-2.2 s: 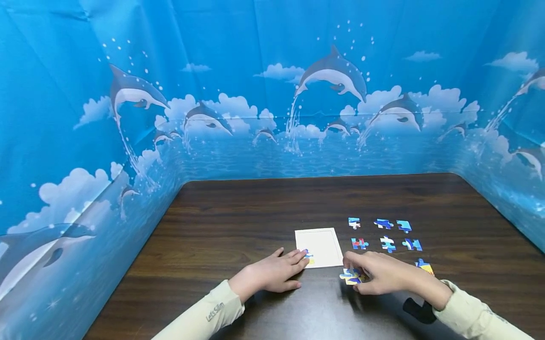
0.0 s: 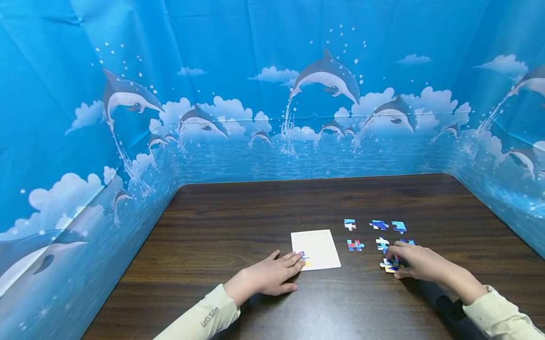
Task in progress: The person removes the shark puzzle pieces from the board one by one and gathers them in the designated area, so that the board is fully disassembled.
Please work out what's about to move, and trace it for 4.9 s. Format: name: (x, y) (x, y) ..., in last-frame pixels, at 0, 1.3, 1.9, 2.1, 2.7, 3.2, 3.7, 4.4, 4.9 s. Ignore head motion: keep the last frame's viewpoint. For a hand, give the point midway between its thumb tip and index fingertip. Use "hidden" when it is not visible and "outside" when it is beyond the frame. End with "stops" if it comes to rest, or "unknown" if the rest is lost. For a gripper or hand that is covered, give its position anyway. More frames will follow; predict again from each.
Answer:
right hand: (383, 271) (343, 263) (313, 259) (303, 261) (287, 255) (292, 259) (294, 264) stops

